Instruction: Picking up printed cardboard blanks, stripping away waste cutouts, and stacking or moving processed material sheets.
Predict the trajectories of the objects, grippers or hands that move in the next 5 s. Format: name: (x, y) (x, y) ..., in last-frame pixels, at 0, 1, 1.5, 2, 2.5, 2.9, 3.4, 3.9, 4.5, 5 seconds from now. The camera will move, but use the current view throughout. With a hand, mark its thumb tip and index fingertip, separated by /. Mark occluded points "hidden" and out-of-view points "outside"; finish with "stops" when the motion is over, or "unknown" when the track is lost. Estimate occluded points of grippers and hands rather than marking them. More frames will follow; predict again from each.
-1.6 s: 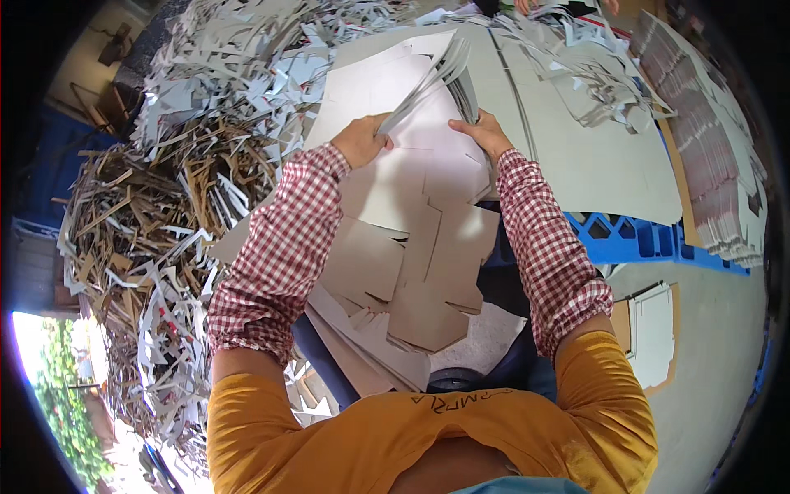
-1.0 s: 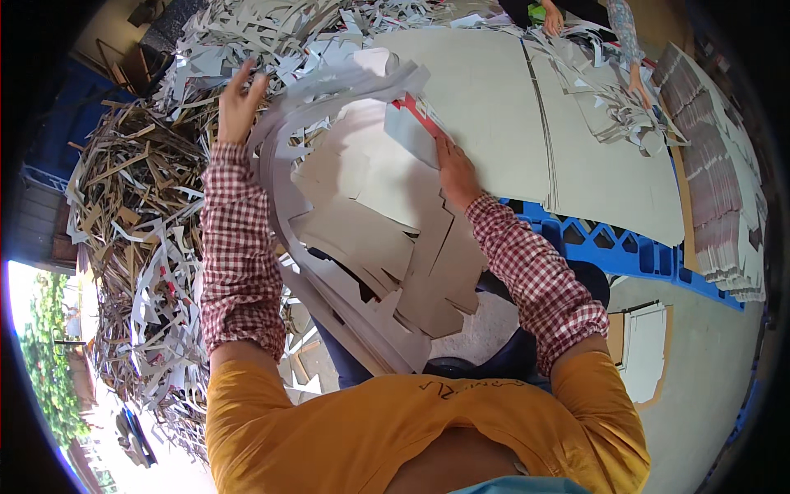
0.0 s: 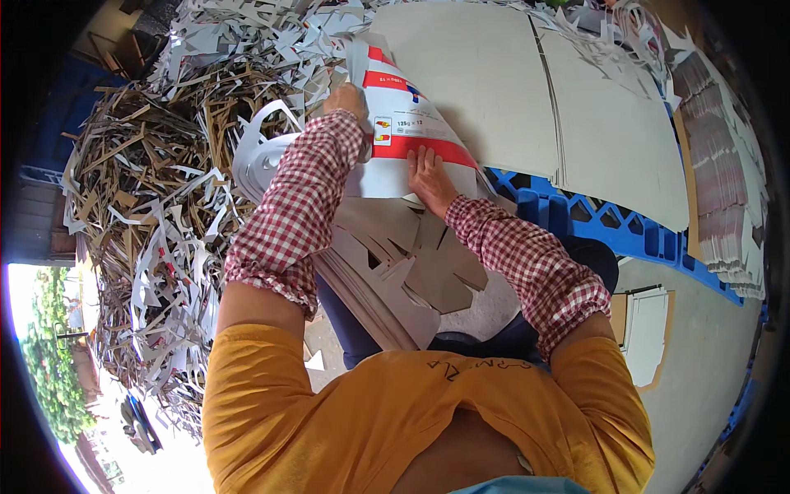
bunch of printed die-cut cardboard blanks: (413, 146) (431, 159) (551, 162) (586, 173) (618, 184) (631, 172) (643, 175) (647, 173) (649, 189) (673, 156)
bunch of white cardboard waste trim: (265, 154) (355, 184) (395, 184) (432, 231) (441, 192) (446, 167) (446, 167) (436, 161) (439, 162) (450, 140)
left hand: (358, 98)/(346, 96) (272, 98)/(267, 89) (356, 128)/(353, 109) (394, 283)/(402, 278) (435, 251)/(434, 256) (446, 250)/(439, 239) (442, 252)/(443, 240) (448, 245)/(449, 236) (448, 240)/(450, 236) (474, 327)/(475, 326)
right hand: (421, 169)/(416, 148) (479, 179)/(461, 158) (580, 79)/(586, 75) unknown

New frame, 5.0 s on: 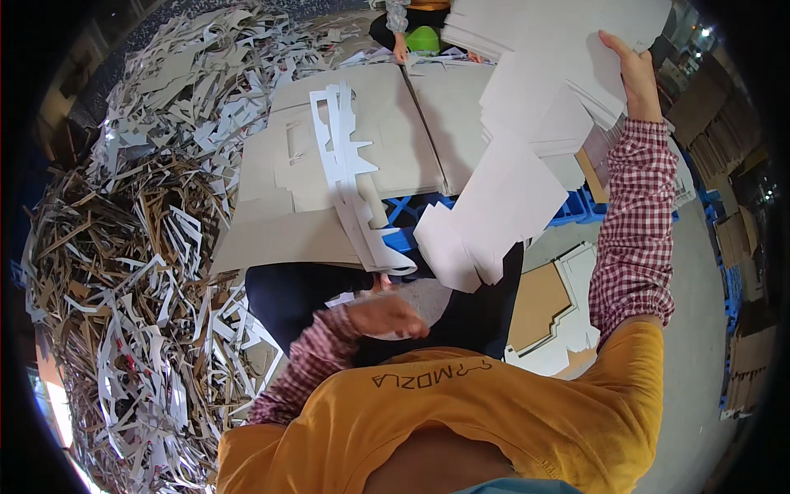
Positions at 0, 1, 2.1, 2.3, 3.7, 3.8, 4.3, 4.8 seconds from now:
bunch of printed die-cut cardboard blanks: (537, 123) (439, 87) (586, 330) (570, 284) stops
bunch of printed die-cut cardboard blanks: (286, 183) (286, 183) (286, 183) (286, 183) (324, 230) (323, 249) (321, 194) (287, 184)
bunch of white cardboard waste trim: (349, 179) (349, 179) (349, 179) (349, 179) (355, 166) (368, 181) (385, 176) (417, 161)
left hand: (414, 323)/(416, 325) outside/(380, 2) (320, 155)/(311, 157) (204, 220)/(180, 221) (250, 185)/(256, 190) (252, 195)/(250, 197) (299, 150)/(301, 138) (266, 141)/(269, 139)
right hand: (603, 34)/(603, 28) (487, 239)/(493, 221) (553, 386)/(553, 393) (543, 314)/(538, 315) (383, 259)/(369, 243) (373, 277)/(359, 260) (367, 98)/(368, 93) (435, 79)/(420, 100)

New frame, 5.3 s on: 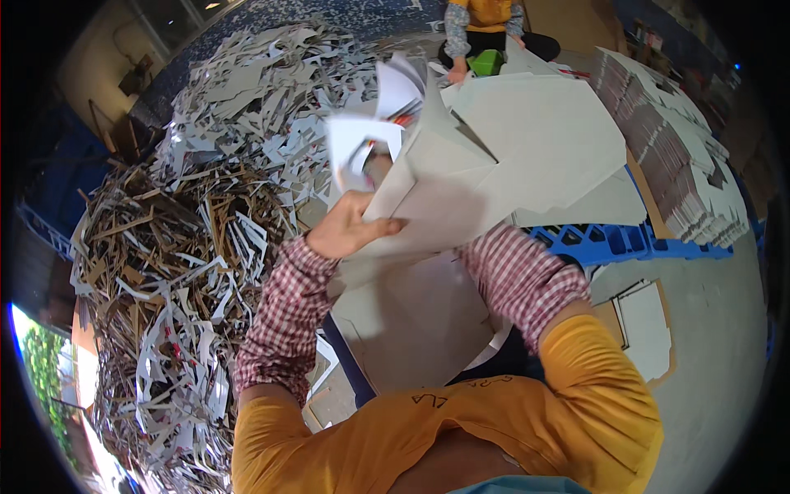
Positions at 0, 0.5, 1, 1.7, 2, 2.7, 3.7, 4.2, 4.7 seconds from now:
bunch of printed die-cut cardboard blanks: (432, 210) (382, 208) (399, 227) (504, 178) (490, 157) (509, 158) (480, 181) (523, 184) (574, 150)
bunch of white cardboard waste trim: (368, 142) (287, 156) (309, 156) (289, 247) (290, 262) (297, 246) (287, 244) (308, 224) (374, 266)
left hand: (393, 230)/(396, 221) (343, 176)/(350, 170) (315, 158)/(323, 162) (201, 240)/(202, 237) (260, 191)/(265, 176) (242, 180)/(248, 179) (395, 167)/(391, 173) (249, 194)/(256, 190) (430, 245)/(434, 241)
right hand: (452, 147)/(435, 155) (393, 209)/(385, 201) (414, 208)/(412, 206) (580, 92)/(576, 99) (529, 97)/(526, 96) (570, 97)/(567, 95) (493, 119)/(488, 122) (624, 106)/(626, 102) (682, 108)/(688, 83)

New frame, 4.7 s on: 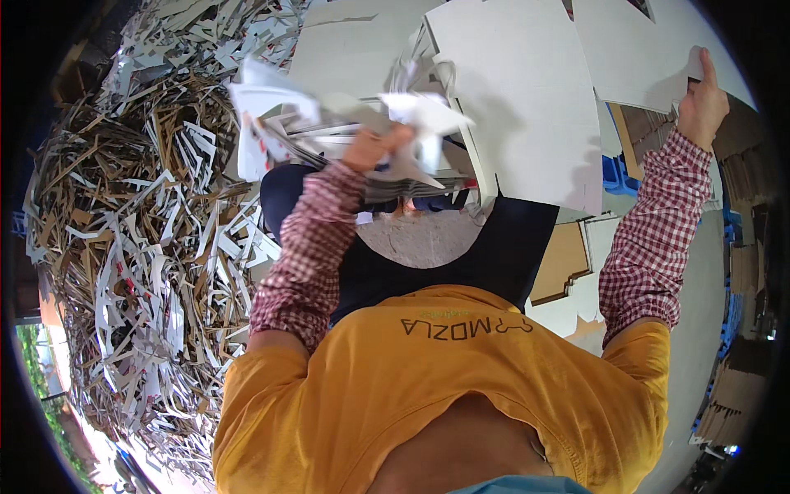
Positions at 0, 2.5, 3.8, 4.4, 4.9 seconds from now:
bunch of printed die-cut cardboard blanks: (568, 68) (601, 18) (588, 109) (598, 295) (598, 282)
bunch of white cardboard waste trim: (352, 136) (115, 299) hidden hidden hidden
left hand: (405, 132)/(408, 130) (422, 75)/(428, 68) outside (704, 169)/(716, 152) (371, 57)/(359, 52)

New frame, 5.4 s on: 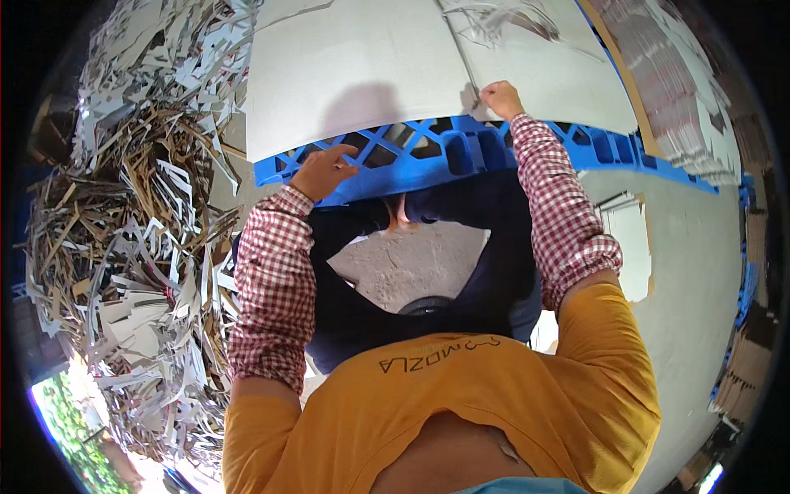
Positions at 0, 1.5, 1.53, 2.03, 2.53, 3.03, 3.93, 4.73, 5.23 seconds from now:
batch of die-cut cardboard sheets: (358, 62) (358, 62) (358, 62) (345, 63) (345, 46) (335, 33) (344, 153) (301, 145) (313, 153)
bunch of white cardboard waste trim: hidden hidden hidden hidden hidden hidden hidden (458, 207) (438, 202)
left hand: (354, 169)/(352, 150) (358, 181)/(357, 159) (358, 181)/(357, 159) (359, 181)/(355, 161) (302, 111)/(316, 105) (312, 101)/(314, 97) (316, 312)/(331, 305) (438, 173)/(442, 153) (424, 170)/(425, 156)
right hand: (481, 92)/(482, 92) (458, 96)/(469, 92) (458, 96)/(469, 92) (452, 78)/(461, 84) (447, 44)/(452, 49) (459, 61)/(464, 67) (455, 136)/(458, 148) (451, 160)/(450, 162) (434, 160)/(432, 160)

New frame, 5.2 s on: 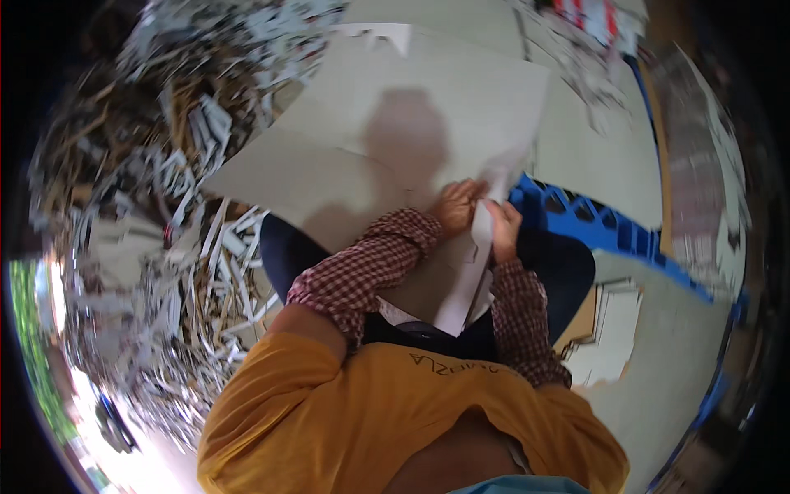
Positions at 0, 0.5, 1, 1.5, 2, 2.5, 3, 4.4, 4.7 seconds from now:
batch of die-cut cardboard sheets: (395, 154) (445, 156) (448, 133) (463, 130) (478, 126) (478, 126) (426, 140) (373, 150) (425, 117)
bunch of white cardboard waste trim: (479, 241) (485, 241) (529, 184) (459, 145) (435, 148) (420, 122) (299, 122) (313, 168) (341, 167)
left hand: (476, 209)/(482, 197) (478, 221)/(487, 209) (478, 188)/(485, 157) (504, 67)/(494, 59) (502, 90)/(507, 84) (471, 82)/(480, 74) (329, 75)/(334, 84) (285, 56)/(272, 57) (298, 53)/(287, 44)
right hand: (489, 203)/(486, 202) (500, 203)/(494, 205) (531, 123)/(524, 126) (440, 175)/(438, 168) (564, 137)/(555, 138) (557, 109)/(543, 112) (506, 110)/(505, 97) (455, 194)/(427, 179) (517, 134)/(517, 126)

